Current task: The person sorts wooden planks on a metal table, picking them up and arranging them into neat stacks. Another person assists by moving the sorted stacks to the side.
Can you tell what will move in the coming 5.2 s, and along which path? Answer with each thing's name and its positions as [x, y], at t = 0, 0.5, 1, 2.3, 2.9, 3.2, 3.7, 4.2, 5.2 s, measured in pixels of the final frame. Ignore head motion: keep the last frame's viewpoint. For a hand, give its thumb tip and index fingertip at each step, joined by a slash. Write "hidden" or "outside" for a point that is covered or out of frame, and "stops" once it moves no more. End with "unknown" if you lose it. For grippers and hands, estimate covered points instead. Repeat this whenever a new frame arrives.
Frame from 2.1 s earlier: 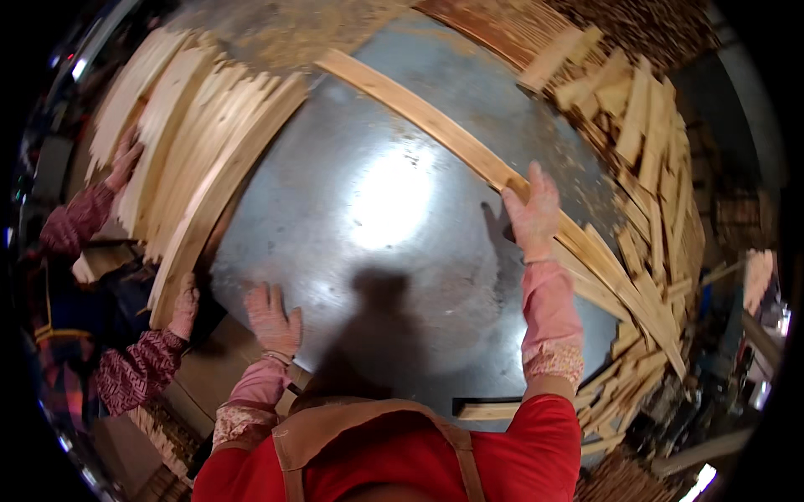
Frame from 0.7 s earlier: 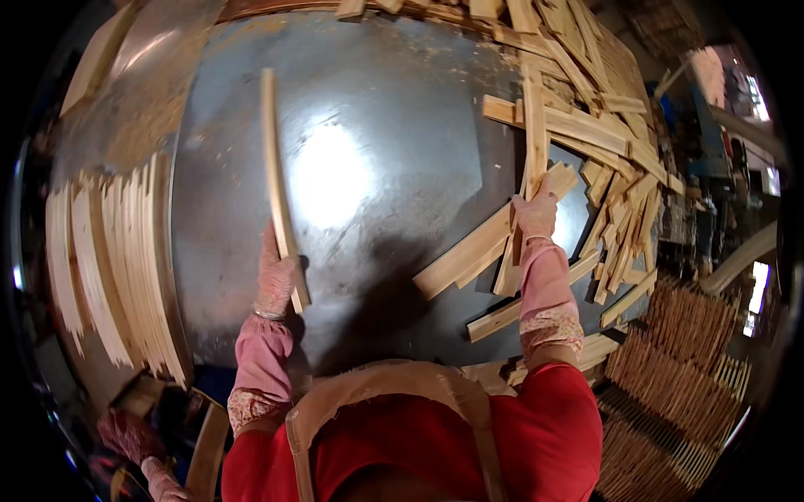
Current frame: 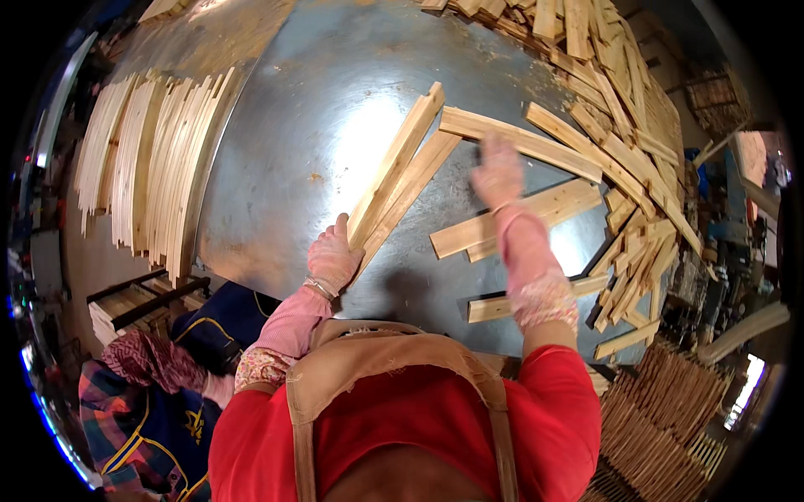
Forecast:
bundle of wooden planks: [392, 163] [356, 192] [343, 203] [378, 209] [352, 208] [282, 176] [258, 209] [258, 209] [303, 197]
wooden plank: [408, 195] [412, 174] [412, 201] hidden hidden hidden hidden hidden hidden
wooden plank: [521, 141] [404, 183] hidden hidden hidden hidden hidden hidden hidden
wooden plank: [515, 216] [515, 216] [515, 216] [466, 216] hidden hidden hidden hidden hidden
wooden plank: hidden hidden hidden [454, 84] [384, 74] [375, 97] [366, 158] [208, 150] [182, 163]
pair of wooden planks: hidden hidden hidden [486, 147] [486, 147] [486, 147] [486, 147] [487, 153] [341, 198]
left hand: [357, 251]/[339, 221] [330, 231]/[370, 237] [304, 237]/[340, 255] [344, 246]/[368, 252] [325, 262]/[349, 259] [291, 266]/[256, 245] [327, 252]/[296, 230] [206, 194]/[195, 183] [303, 231]/[280, 202]
right hand: [477, 169]/[479, 139] [405, 131]/[411, 149] [403, 176]/[432, 160] [451, 193]/[491, 191] [394, 148]/[418, 114] [381, 161]/[400, 145] [368, 237]/[370, 222] [436, 182]/[482, 160] [320, 260]/[330, 214]

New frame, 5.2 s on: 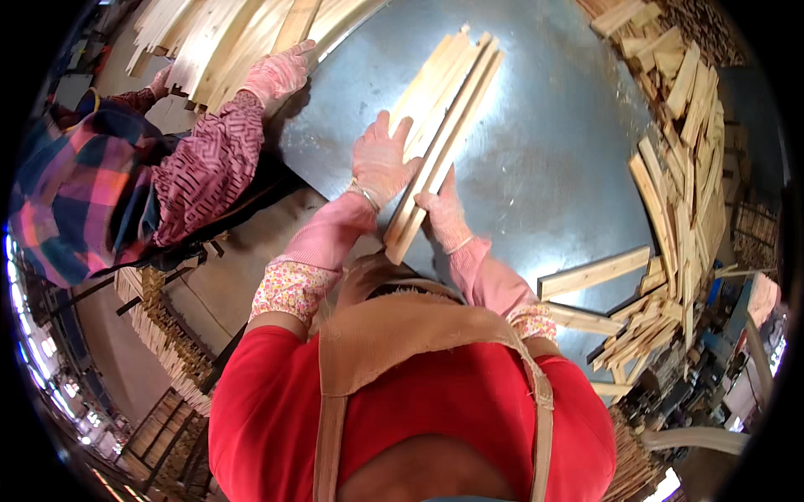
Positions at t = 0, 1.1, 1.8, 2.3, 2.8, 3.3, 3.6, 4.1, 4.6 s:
bundle of wooden planks: [427, 125] [410, 140] [410, 123] [420, 106] [329, 68] [322, 51] [343, 47] stops
wooden plank: [593, 272] [593, 272] [593, 272] [593, 272] [593, 272] [593, 272] [591, 270] [551, 130] hidden
wooden plank: hidden hidden hidden hidden hidden [606, 107] [606, 107] [606, 107] [582, 72]
wooden plank: hidden hidden hidden hidden hidden [635, 157] [635, 157] [635, 157] [599, 161]
left hand: [414, 159]/[405, 119] [357, 126]/[334, 93] [409, 182]/[391, 136] [409, 183]/[391, 141] [324, 111]/[299, 84] [297, 104]/[271, 78] [396, 117]/[391, 90] [537, 189]/[515, 155] [543, 123]/[530, 85]
right hand: [419, 196]/[442, 155] [415, 181]/[428, 157] [514, 162]/[532, 148] [540, 148]/[557, 139] [539, 154]/[557, 145] [525, 157]/[545, 142] [589, 259]/[608, 270] [596, 175]/[616, 157] [590, 172]/[606, 156]

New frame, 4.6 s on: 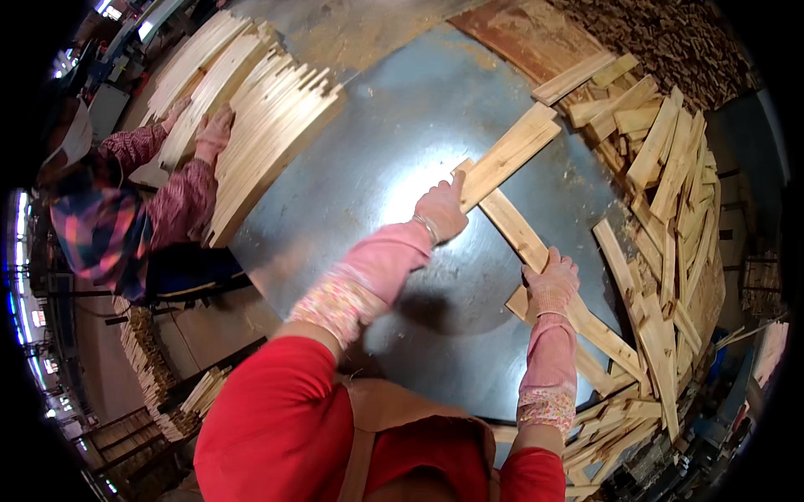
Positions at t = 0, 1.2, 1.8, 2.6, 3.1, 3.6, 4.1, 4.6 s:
bundle of wooden planks: hidden [388, 243] [403, 240] [374, 242] [384, 260] [380, 238] [388, 226] [391, 230]
wooden plank: hidden [538, 356] [519, 304] hidden hidden hidden hidden hidden
wooden plank: hidden [591, 301] [591, 301] [518, 252] hidden hidden hidden hidden
wooden plank: hidden hidden hidden [599, 297] [599, 297] [599, 297] [545, 304] [403, 248]
left hand: [460, 221]/[453, 179] [364, 305]/[350, 267] [383, 295]/[367, 254] [340, 265]/[367, 262] [341, 298]/[350, 286] [360, 315]/[344, 271] [364, 306]/[351, 261] [358, 321]/[342, 272]
right hand: [528, 270]/[552, 251] [395, 298]/[418, 282] [522, 293]/[541, 281] [519, 229]/[526, 228] [363, 295]/[388, 290] [508, 292]/[531, 279] [500, 340]/[502, 324] [393, 342]/[408, 322]

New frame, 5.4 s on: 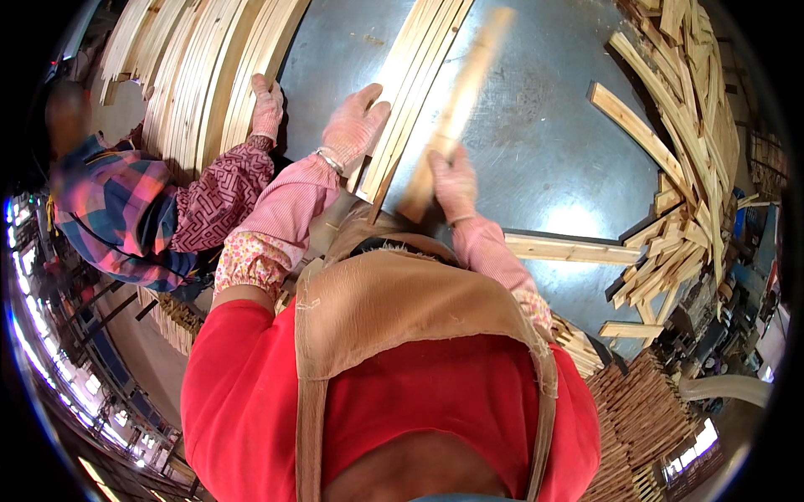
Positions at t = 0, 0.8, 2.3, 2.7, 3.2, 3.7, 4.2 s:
wooden plank: [565, 250] [561, 185] [296, 37] [301, 22] stops
wooden plank: hidden hidden [476, 58] [338, 56] [303, 65] stops
wooden plank: hidden hidden [645, 78] [645, 78] [620, 53] [540, 69] [343, 39]
wooden plank: hidden hidden hidden hidden [667, 82] [611, 56] [567, 67]
left hand: [386, 109]/[373, 89] [374, 223]/[365, 216] [297, 108]/[280, 82] [306, 108]/[285, 80] [378, 89]/[364, 59] [525, 112]/[509, 104] [327, 97]/[320, 92]
right hand: [436, 151]/[454, 139] [552, 141]/[562, 133] [478, 84]/[474, 72] [535, 44]/[545, 20] [619, 69]/[632, 58] [581, 47]/[619, 62] [563, 104]/[549, 84]

